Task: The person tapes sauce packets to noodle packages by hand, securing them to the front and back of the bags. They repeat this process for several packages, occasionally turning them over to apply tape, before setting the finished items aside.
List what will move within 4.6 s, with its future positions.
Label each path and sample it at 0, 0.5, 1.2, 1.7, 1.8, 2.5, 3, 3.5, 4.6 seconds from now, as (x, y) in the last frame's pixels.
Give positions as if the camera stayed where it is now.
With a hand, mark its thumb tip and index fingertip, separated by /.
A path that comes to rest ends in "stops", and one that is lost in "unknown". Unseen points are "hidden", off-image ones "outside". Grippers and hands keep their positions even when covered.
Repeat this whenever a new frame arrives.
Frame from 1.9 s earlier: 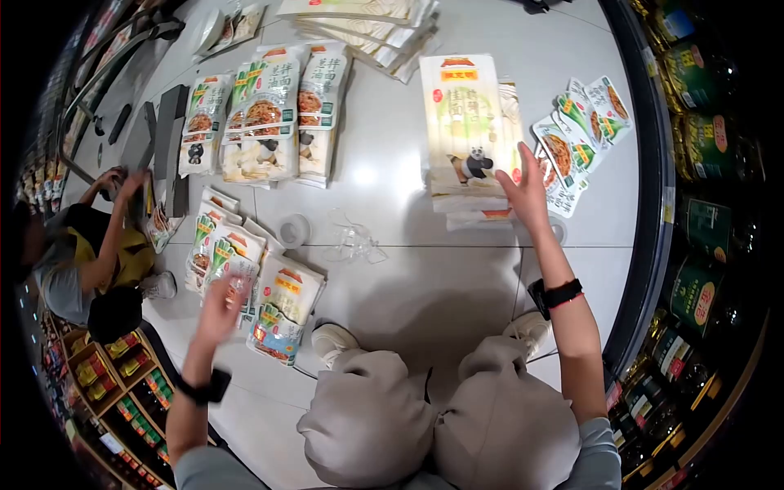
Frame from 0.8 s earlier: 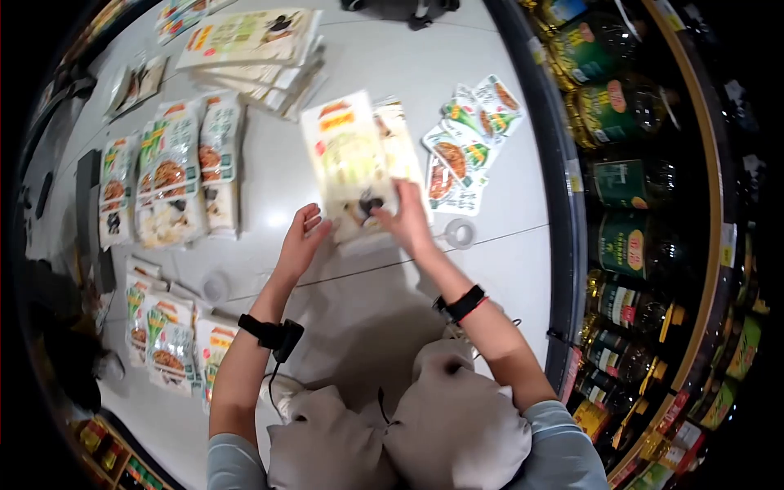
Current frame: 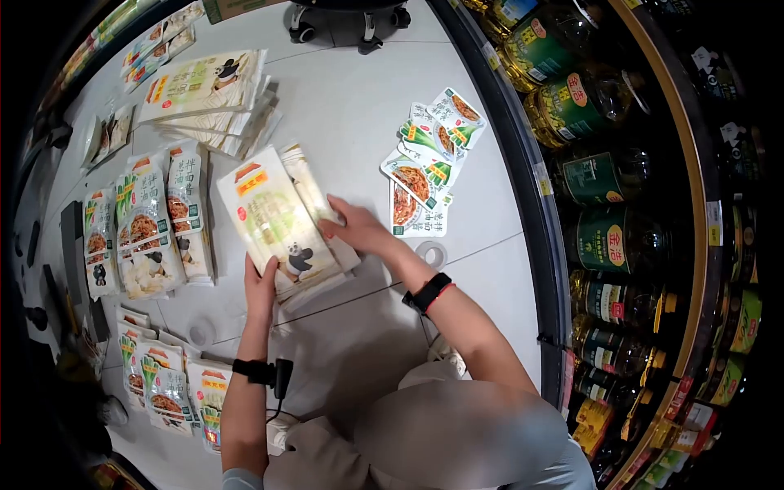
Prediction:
white noodle package with panda print: (277, 225) (256, 225) stops
stack of white noodle packages: (314, 208) (289, 205) stops
pair of green and white sauce packets: (441, 126) (441, 126) (441, 126) (419, 137) (418, 132) (377, 152) (286, 281) (262, 245) (287, 254)
left hand: (275, 255)/(261, 238) (247, 358)/(236, 336) (242, 453)/(229, 437) (223, 378)/(213, 355) (225, 363)/(217, 335) (263, 354)/(246, 315) (266, 310)/(255, 289) (252, 260)/(250, 254) (250, 266)/(262, 263)
right hand: (326, 220)/(334, 196) (428, 137)/(460, 120) (424, 139)/(427, 119) (417, 148)/(419, 133) (413, 158)/(423, 117) (403, 142)/(410, 136) (341, 251)/(341, 241) (273, 282)/(275, 263) (322, 248)/(325, 242)

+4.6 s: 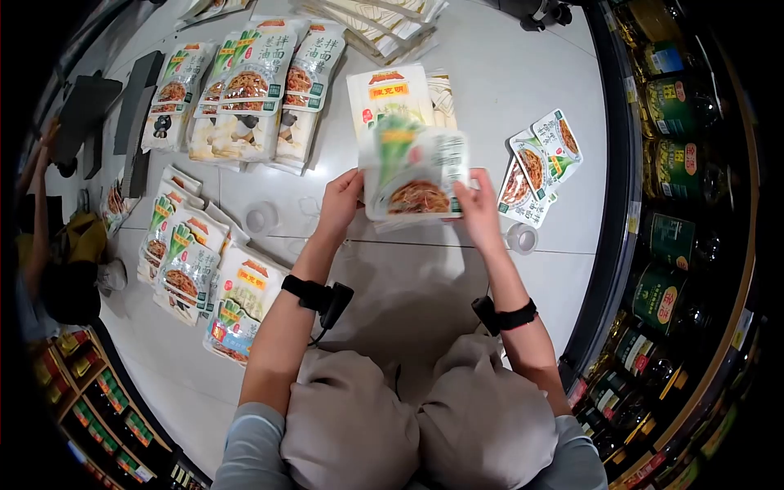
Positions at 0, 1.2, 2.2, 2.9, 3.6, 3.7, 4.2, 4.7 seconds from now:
white noodle package with panda print: (392, 116) (392, 116) (392, 116) (392, 116) (392, 116) (392, 116) (414, 160) (423, 154)
pair of green and white sauce packets: (414, 173) (409, 175) (410, 183) (411, 180) (415, 185) (411, 186) (420, 216) (434, 210)
left hand: (363, 168)/(376, 170) (369, 193)/(374, 192) (385, 171)/(374, 146) (392, 151)/(379, 131) (392, 186)/(381, 144) (364, 166)/(342, 153) (390, 210)/(379, 191) (413, 219)/(391, 188)
right hand: (454, 181)/(458, 177) (447, 168)/(451, 166) (432, 164)/(438, 138) (421, 144)/(424, 130) (456, 152)/(458, 157) (450, 163)/(456, 164) (444, 210)/(447, 214) (466, 201)/(469, 201)

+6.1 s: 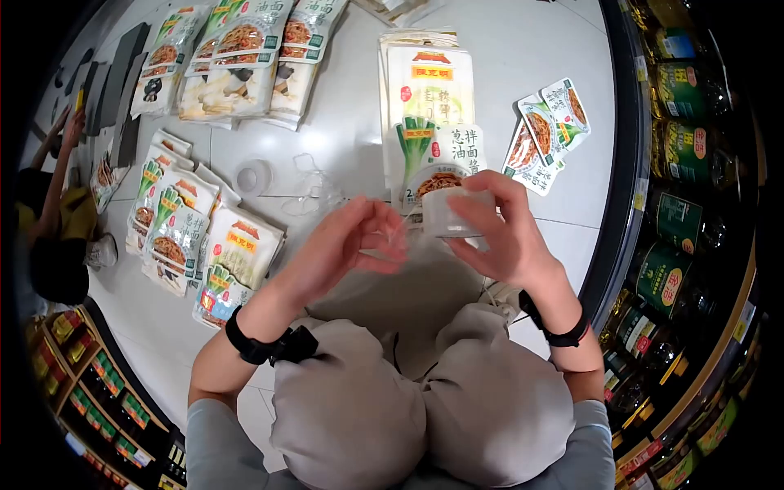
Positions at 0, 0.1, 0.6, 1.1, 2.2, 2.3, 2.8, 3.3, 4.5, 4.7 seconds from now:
roll of clear tape: (457, 212) (451, 218) (492, 284) (529, 227) (507, 218) (507, 219) (551, 193) (545, 195) (493, 174) (494, 175)
left hand: (361, 189)/(398, 222) (378, 193)/(399, 228) (387, 267)/(379, 275) (396, 213)/(392, 214) (403, 195)/(397, 199) (403, 202)/(398, 205) (342, 172)/(335, 182) (325, 162)/(314, 169) (359, 169)/(371, 170) (374, 168)/(379, 173)
right hand: (460, 237)/(453, 192) (456, 237)/(437, 203) (502, 310)/(468, 258) (514, 183)/(508, 178) (484, 182)/(489, 194) (482, 186)/(490, 198) (564, 187)/(536, 173) (557, 217)/(536, 179) (476, 162)/(477, 159) (480, 164)/(479, 161)

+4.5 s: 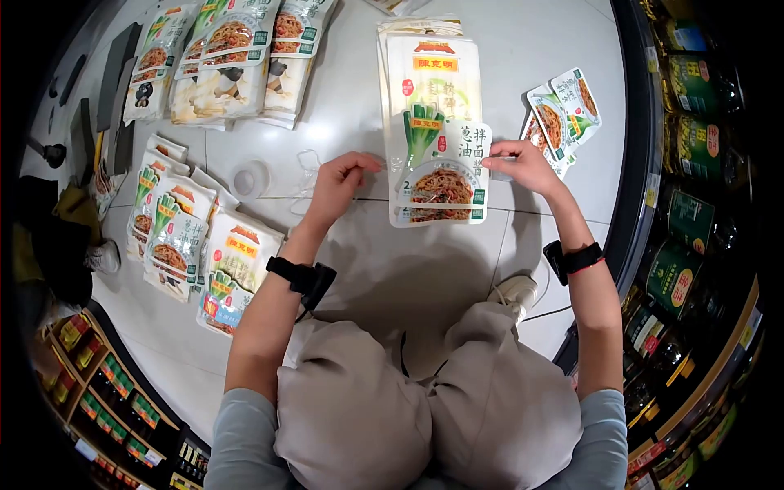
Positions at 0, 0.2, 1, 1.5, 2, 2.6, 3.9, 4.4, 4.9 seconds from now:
white noodle package with panda print: (434, 107) (434, 107) (434, 107) (434, 107) (434, 107) (434, 107) (434, 107) (434, 107) (440, 122)
pair of green and white sauce packets: (441, 170) (441, 172) (442, 169) (442, 166) (441, 161) (444, 142) (442, 166) (441, 166) (436, 172)
roll of clear tape: (502, 170) (504, 171) (508, 166) (506, 169) (507, 164) (513, 149) (506, 166) (507, 177) (501, 198)
left hand: (360, 168)/(372, 169) (375, 168)/(381, 172) (398, 173)/(382, 183) (395, 166)/(384, 171) (387, 142)/(385, 154) (387, 119)/(382, 138) (374, 152)/(375, 167) (388, 158)/(391, 162) (388, 165)/(394, 167)
right hand: (484, 159)/(485, 155) (488, 161)/(487, 157) (488, 152)/(490, 155) (483, 151)/(485, 154) (488, 152)/(491, 156) (490, 129)/(499, 136) (489, 155)/(493, 159) (482, 157)/(483, 149) (480, 167)/(477, 159)

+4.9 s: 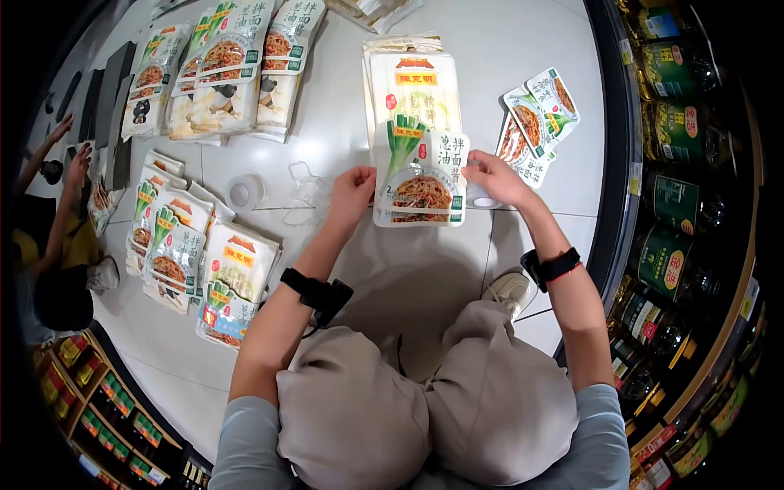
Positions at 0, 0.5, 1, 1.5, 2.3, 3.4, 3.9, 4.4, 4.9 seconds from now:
white noodle package with panda print: (415, 122) (415, 153) (410, 155) (403, 151) (414, 152) stops
pair of green and white sauce packets: (420, 175) (419, 211) (415, 214) (403, 207) (410, 208) (415, 202) (414, 205) (403, 206) (404, 206)
roll of clear tape: (484, 196) (484, 232) (476, 234) (466, 236) (503, 232) (511, 230) (472, 213) (479, 218) (499, 247)
left hand: (375, 171)/(380, 174) (374, 203)/(380, 204) (374, 203)/(383, 197) (354, 192)/(379, 193) (393, 194)/(394, 189) (398, 195)/(392, 179) (399, 196)/(391, 180) (389, 198)/(383, 182) (387, 198)/(384, 186)
right hand: (462, 168)/(458, 161) (462, 208)/(450, 193) (455, 209)/(439, 196) (445, 208)/(430, 198) (475, 216)/(473, 220) (492, 222)/(487, 217) (458, 202)/(460, 196) (464, 210)/(463, 205) (466, 228)/(466, 223)

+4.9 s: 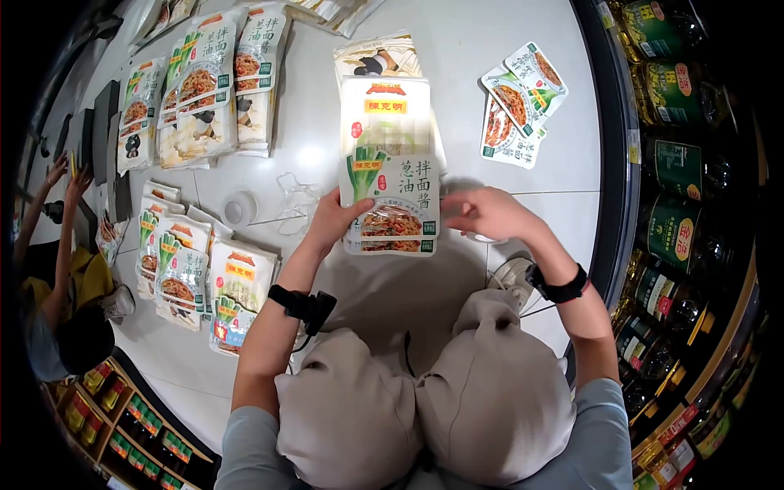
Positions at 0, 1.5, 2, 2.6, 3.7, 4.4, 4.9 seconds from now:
pair of green and white sauce packets: (391, 203) (391, 198) (391, 198) (391, 205) (383, 197) (390, 199) (366, 179)
roll of clear tape: (489, 235) (488, 230) (485, 218) (472, 248) (491, 224) (454, 237) (429, 245)
left hand: (371, 198)/(368, 186) (340, 198)/(345, 187) (327, 215)/(321, 219) (339, 232)/(333, 238) (300, 199)/(286, 214) (356, 197)/(372, 188) (382, 222)/(391, 198)
right hand: (451, 219)/(452, 214) (464, 213)/(468, 215) (453, 194)/(457, 196) (446, 217)/(450, 221) (467, 213)/(464, 209) (424, 201)/(410, 193) (411, 194)/(391, 187)

